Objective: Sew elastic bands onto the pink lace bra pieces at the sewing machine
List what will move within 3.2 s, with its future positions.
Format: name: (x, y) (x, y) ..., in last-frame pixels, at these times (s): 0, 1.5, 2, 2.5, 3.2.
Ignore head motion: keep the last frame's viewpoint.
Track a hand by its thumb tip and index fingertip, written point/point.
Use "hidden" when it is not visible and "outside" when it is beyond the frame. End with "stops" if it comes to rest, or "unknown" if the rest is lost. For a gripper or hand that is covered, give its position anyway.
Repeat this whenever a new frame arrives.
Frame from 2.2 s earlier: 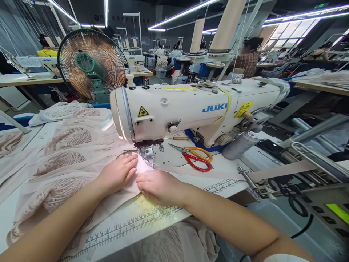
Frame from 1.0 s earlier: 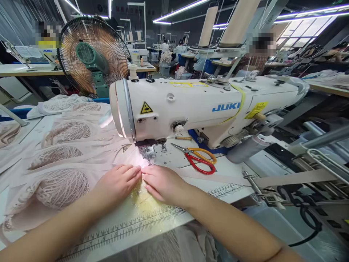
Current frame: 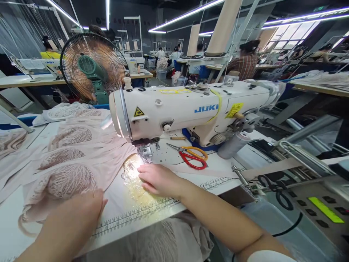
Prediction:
pink lace bra piece: (74, 171) (77, 127) stops
pink lace bra piece: (161, 242) outside (105, 190) (60, 181) (68, 174)
pink elastic band: (210, 173) (195, 211) (199, 189) (201, 180) (205, 174)
right hand: (144, 184)/(147, 186) outside (137, 177)/(137, 180) (140, 169)/(141, 173) (153, 187)/(147, 187)

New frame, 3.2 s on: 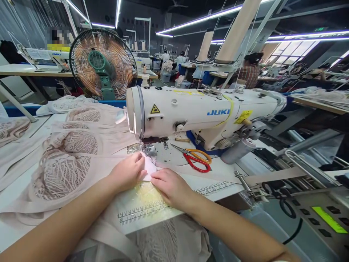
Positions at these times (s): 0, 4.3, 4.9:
pink lace bra piece: (74, 166) (81, 172) (85, 166)
left hand: (144, 171)/(143, 166) (99, 151)/(105, 146) (134, 146)/(132, 150)
right hand: (157, 186)/(151, 186) (144, 181)/(142, 180) (132, 188)/(127, 180)

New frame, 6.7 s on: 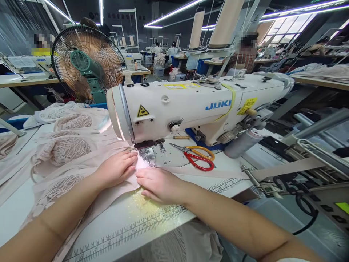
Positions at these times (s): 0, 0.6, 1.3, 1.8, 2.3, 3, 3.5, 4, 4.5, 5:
pink lace bra piece: (71, 169) (66, 172) (68, 169) (69, 172) (73, 159) (78, 137) stops
pink lace bra piece: (177, 246) (177, 246) (177, 246) (177, 246) outside outside (112, 225) (96, 184) (59, 187) (59, 188)
pink elastic band: (215, 173) (216, 174) (216, 173) (213, 184) (213, 184) (213, 184) (205, 177) (200, 172) (214, 174) (214, 174)
left hand: (134, 166)/(138, 160) (133, 184)/(143, 177) (127, 170)/(137, 165) (83, 220)/(83, 208) unknown
right hand: (141, 194)/(139, 186) (149, 183)/(151, 182) (148, 185)/(149, 182) (203, 261)/(198, 252) (192, 238)/(188, 240) outside unknown

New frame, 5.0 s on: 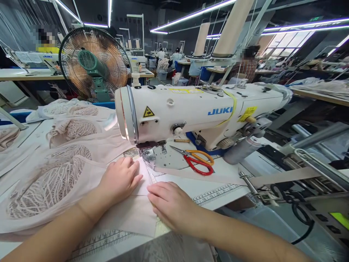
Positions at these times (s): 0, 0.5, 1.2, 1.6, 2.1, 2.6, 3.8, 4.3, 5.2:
pink lace bra piece: (60, 182) (61, 181) (61, 180) (60, 180) (61, 179) (60, 179) (63, 175) (62, 226) (65, 178)
left hand: (138, 173)/(135, 169) (141, 173)/(140, 162) (136, 182)/(143, 176) (132, 186)/(136, 182) (132, 175)/(132, 174) (132, 175)/(135, 172) (106, 167)/(115, 158) (48, 179)/(54, 182) (131, 144)/(129, 147)
right hand: (155, 208)/(149, 201) (155, 206)/(149, 196) (144, 198)/(142, 184) (140, 194)/(138, 182) (134, 213)/(132, 196) (130, 239)/(123, 213) (130, 213)/(128, 216) (141, 205)/(139, 201) (121, 210)/(124, 182)

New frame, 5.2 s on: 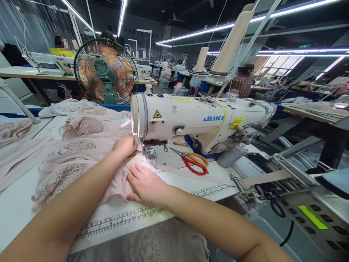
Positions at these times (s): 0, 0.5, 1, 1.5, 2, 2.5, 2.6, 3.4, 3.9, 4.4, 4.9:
pink lace bra piece: (79, 166) (78, 168) (81, 164) (85, 164) (91, 159) (89, 156) (89, 155) (80, 153) (84, 153) stops
pink lace bra piece: (158, 244) (158, 244) (158, 244) (158, 244) (158, 244) (158, 244) (158, 244) (158, 244) outside outside outside
pink elastic band: (204, 179) (206, 179) (207, 178) (207, 177) (207, 176) (207, 175) (207, 175) (202, 196) stops
left hand: (135, 143)/(133, 146) (135, 170)/(140, 163) (138, 164)/(142, 159) (139, 162)/(141, 157) (144, 169)/(144, 172) (131, 167)/(140, 164) (131, 165)/(140, 163) (88, 183)/(89, 170) (89, 261)/(102, 242) outside outside
right hand: (125, 200)/(128, 176) (138, 196)/(137, 176) (147, 195)/(143, 179) (146, 194)/(144, 178) (144, 189)/(142, 172) (147, 189)/(144, 174) (147, 188)/(144, 174) (179, 232)/(174, 219) (184, 233)/(183, 237) (201, 246)/(207, 256) outside

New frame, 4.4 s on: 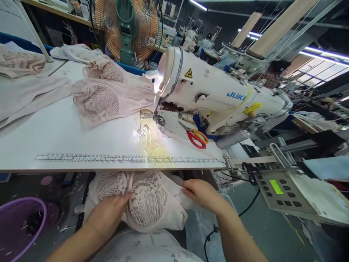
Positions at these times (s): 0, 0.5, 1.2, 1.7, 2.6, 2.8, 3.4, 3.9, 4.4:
pink lace bra piece: (136, 198) (135, 199) (107, 134) (108, 119) (100, 109) (97, 107) (96, 107) (98, 105) (101, 102)
pink elastic band: (199, 151) (199, 151) (199, 151) (199, 151) (208, 143) (208, 143) (206, 145) stops
left hand: (118, 208)/(132, 198) (122, 216)/(132, 192) (74, 114)/(94, 108) (101, 99)/(106, 97) (151, 131)/(144, 127) (151, 137)/(151, 128) (153, 130)/(150, 122) (150, 124)/(145, 126) (141, 128)/(148, 130)
right hand: (185, 190)/(187, 196) (159, 204)/(164, 208) (155, 140)/(154, 140) (153, 132)/(151, 135) (158, 158)/(155, 148) (157, 160)/(154, 149) (153, 158)/(152, 145) (148, 151)/(150, 137) (149, 149)/(148, 138)

